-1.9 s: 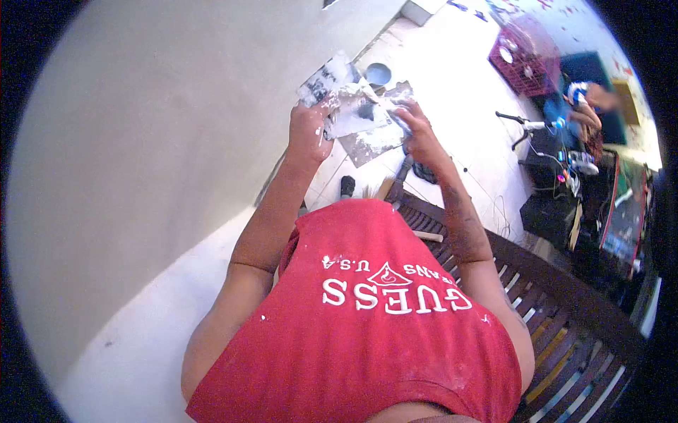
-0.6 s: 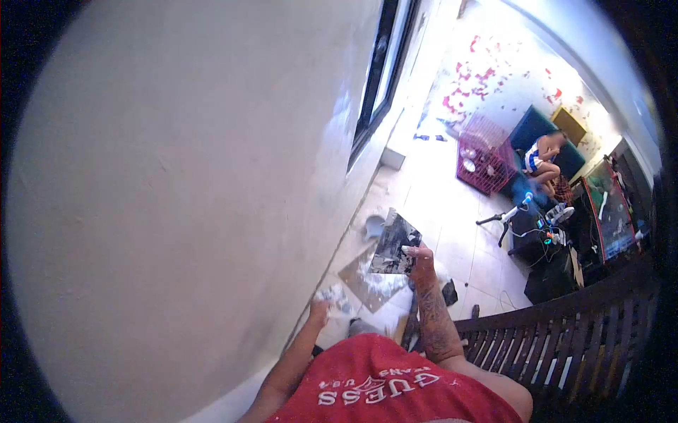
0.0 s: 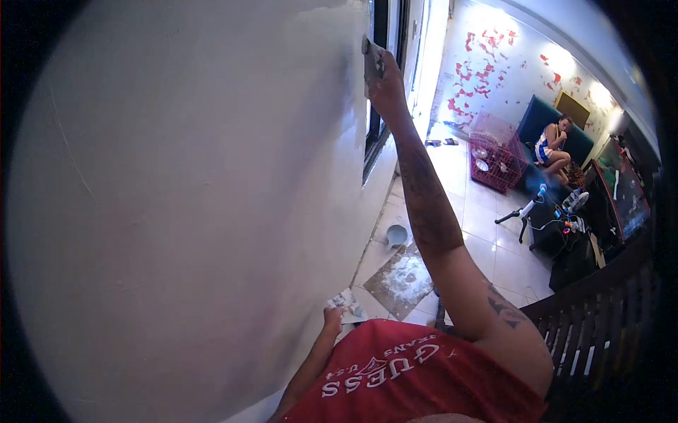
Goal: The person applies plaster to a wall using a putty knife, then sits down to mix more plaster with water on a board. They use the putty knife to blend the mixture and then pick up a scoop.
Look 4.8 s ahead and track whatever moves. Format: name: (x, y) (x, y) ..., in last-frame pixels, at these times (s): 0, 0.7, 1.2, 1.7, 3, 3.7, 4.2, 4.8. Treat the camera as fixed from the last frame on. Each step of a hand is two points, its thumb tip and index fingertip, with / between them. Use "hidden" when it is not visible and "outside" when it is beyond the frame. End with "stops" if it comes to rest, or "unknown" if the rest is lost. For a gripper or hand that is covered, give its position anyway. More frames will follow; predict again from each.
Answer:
metal putty blade with printed grip edge: (346, 307) (352, 303) (354, 299) (350, 302) (350, 299) (351, 301) (360, 315) (418, 276)
dark shiny metal putty blade: (372, 63) (349, 57) (342, 153) (322, 107) (360, 127) (272, 199) (423, 293) (436, 278)
left hand: (344, 306)/(344, 301) (351, 303)/(352, 299) (352, 302)/(353, 297) (348, 306)/(349, 300) (347, 305)/(348, 300) (347, 304)/(349, 300) (358, 320)/(360, 315) (414, 265)/(416, 271)
right hand: (373, 81)/(377, 54) (351, 74)/(351, 51) (344, 178)/(339, 146) (323, 141)/(325, 105) (362, 145)/(361, 117) (284, 227)/(277, 200) (429, 292)/(424, 276) (445, 270)/(437, 260)

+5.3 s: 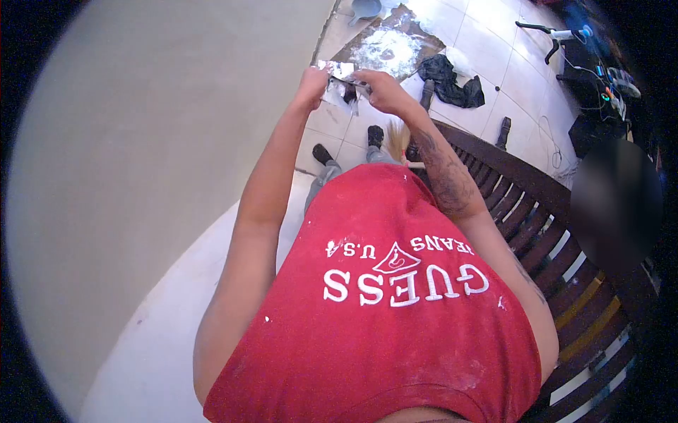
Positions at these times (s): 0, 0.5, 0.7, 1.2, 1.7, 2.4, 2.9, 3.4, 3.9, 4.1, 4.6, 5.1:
metal putty blade with printed grip edge: (335, 81) (327, 85) (319, 85) (293, 178) (293, 191) (293, 186) (289, 189) (297, 195) (294, 189) (299, 196) (291, 191) (282, 187)
dark shiny metal putty blade: (355, 87) (344, 100) (353, 106) (250, 53) hidden hidden hidden (24, 240) hidden (39, 256) hidden hidden
left hand: (334, 62)/(336, 73) (325, 72)/(329, 76) (304, 72)/(309, 74) (275, 177)/(282, 174) (280, 187)/(284, 189) (277, 184)/(283, 185) (275, 185)/(278, 187) (280, 191)/(284, 191) (282, 185)/(284, 188) (285, 190)/(288, 191) (276, 188)/(279, 190) (266, 184)/(269, 186)
right hand: (365, 88)/(353, 75) (357, 101)/(337, 94) (362, 117)/(340, 108) (269, 45)/(252, 24) unknown

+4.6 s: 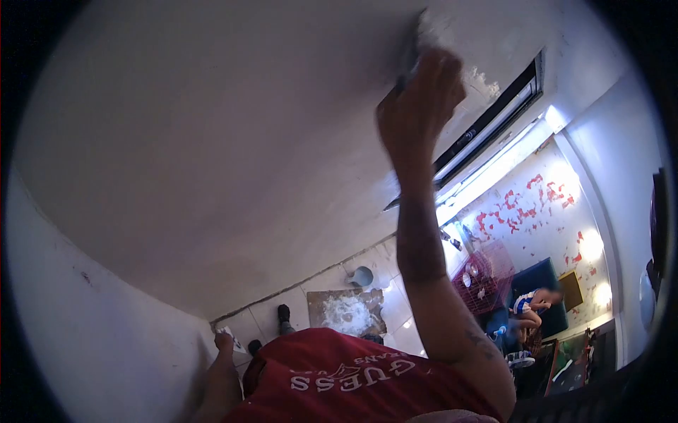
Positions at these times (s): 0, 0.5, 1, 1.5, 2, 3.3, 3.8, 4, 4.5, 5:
metal putty blade with printed grip edge: (233, 342) (231, 332) (227, 341) (233, 342) (236, 332) (361, 258) (354, 255) (341, 258) (331, 261) (283, 310)
dark shiny metal putty blade: (426, 43) (476, 72) (322, 132) (442, 34) (489, 33) (398, 273) (368, 278) (364, 267) (353, 299) (460, 163)
left hand: (226, 328)/(223, 332) (224, 318)/(221, 321) (226, 331)/(223, 334) (225, 327)/(222, 330) (235, 323)/(230, 325) (356, 260)/(357, 252) (352, 253)/(352, 247) (341, 258)/(342, 254) (330, 262)/(322, 251) (284, 304)/(280, 301)
right hand: (408, 81)/(418, 51) (455, 93)/(478, 60) (321, 173)/(320, 148) (427, 70)/(444, 40) (464, 66)/(488, 32) (391, 295)/(404, 265) (379, 297)/(371, 277) (381, 284)/(373, 263) (363, 312)/(355, 288) (451, 181)/(473, 153)

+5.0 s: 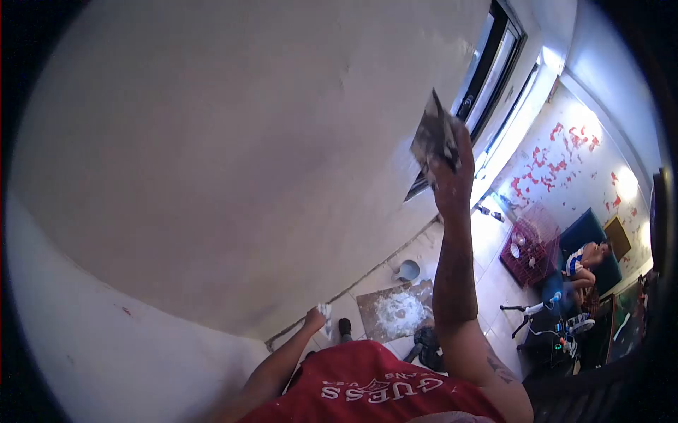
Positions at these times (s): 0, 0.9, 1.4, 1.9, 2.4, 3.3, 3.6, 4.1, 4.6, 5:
metal putty blade with printed grip edge: (325, 319) (325, 317) (327, 313) (325, 316) (329, 317) (361, 277) (397, 258) (264, 348) (314, 310) (368, 316)
dark shiny metal putty blade: (435, 135) (372, 76) (411, 76) (293, 106) outside (435, 258) (434, 264) (391, 386) (399, 372) (436, 311)
left hand: (326, 313)/(322, 311) (327, 314)/(321, 312) (328, 310)/(323, 307) (327, 313)/(322, 311) (329, 314)/(325, 314) (352, 279)/(353, 272) (395, 255)/(392, 247) (268, 344)/(260, 341) (317, 307)/(310, 305) (365, 316)/(365, 313)
right hand: (433, 158)/(446, 120) (363, 117)/(373, 80) (397, 119)/(401, 72) (289, 155)/(287, 127) (375, 34)/outside (439, 272)/(446, 247) (430, 280)/(440, 259) (393, 372)/(392, 373) (402, 362)/(401, 361) (435, 328)/(434, 313)

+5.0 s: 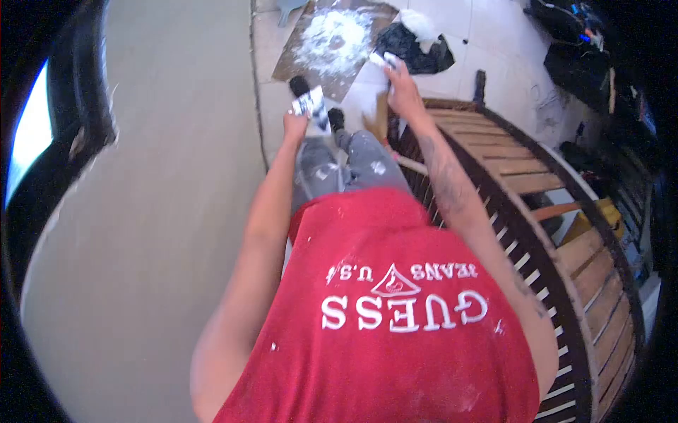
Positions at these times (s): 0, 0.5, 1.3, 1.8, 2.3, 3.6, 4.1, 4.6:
metal putty blade with printed grip edge: (312, 110) (336, 120) (313, 81) (256, 46) (269, 86) (281, 86) stops
dark shiny metal putty blade: (385, 63) (362, 77) (345, 38) (323, 12) (307, 25) (294, 36) (308, 41) (324, 33)
left hand: (310, 114)/(307, 108) (330, 120)/(331, 117) (307, 79)/(308, 77) (268, 58)/(267, 56) (263, 95)/(258, 88) (274, 94)/(272, 89) stops
right hand: (397, 86)/(383, 69) (371, 83)/(372, 59) (346, 43)/(346, 32) (327, 14)/(323, 9) (312, 25)/(307, 24) (302, 34)/(293, 36) (311, 38)/(307, 41) (332, 32)/(320, 31)

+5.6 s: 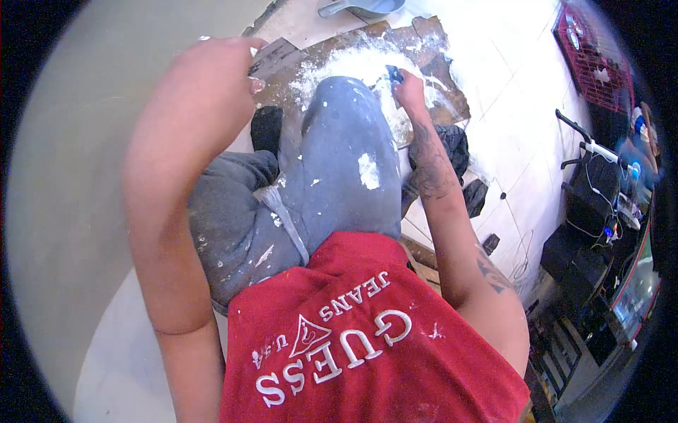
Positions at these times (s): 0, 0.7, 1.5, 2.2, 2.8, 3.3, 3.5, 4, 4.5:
metal putty blade with printed grip edge: (273, 59) (277, 79) (279, 89) (276, 95) (290, 88) (297, 85) (296, 92) (307, 95) (315, 98)
dark shiny metal putty blade: (394, 76) (364, 102) (360, 109) (354, 112) (373, 94) (351, 86) (377, 79) (394, 77) (380, 83)
left hand: (253, 80)/(255, 46) (264, 94)/(241, 65) (267, 107)/(247, 82) (259, 113)/(240, 90) (272, 105)/(256, 77) (283, 104)/(270, 76) (283, 111)/(263, 79) (280, 116)/(285, 87) (286, 112)/(299, 88)
right hand: (395, 83)/(396, 72) (348, 109)/(348, 102) (337, 110)/(339, 105) (339, 116)/(340, 112) (359, 87)/(361, 81) (336, 82)/(339, 77) (364, 63)/(369, 60) (396, 79)/(397, 67) (382, 83)/(378, 77)

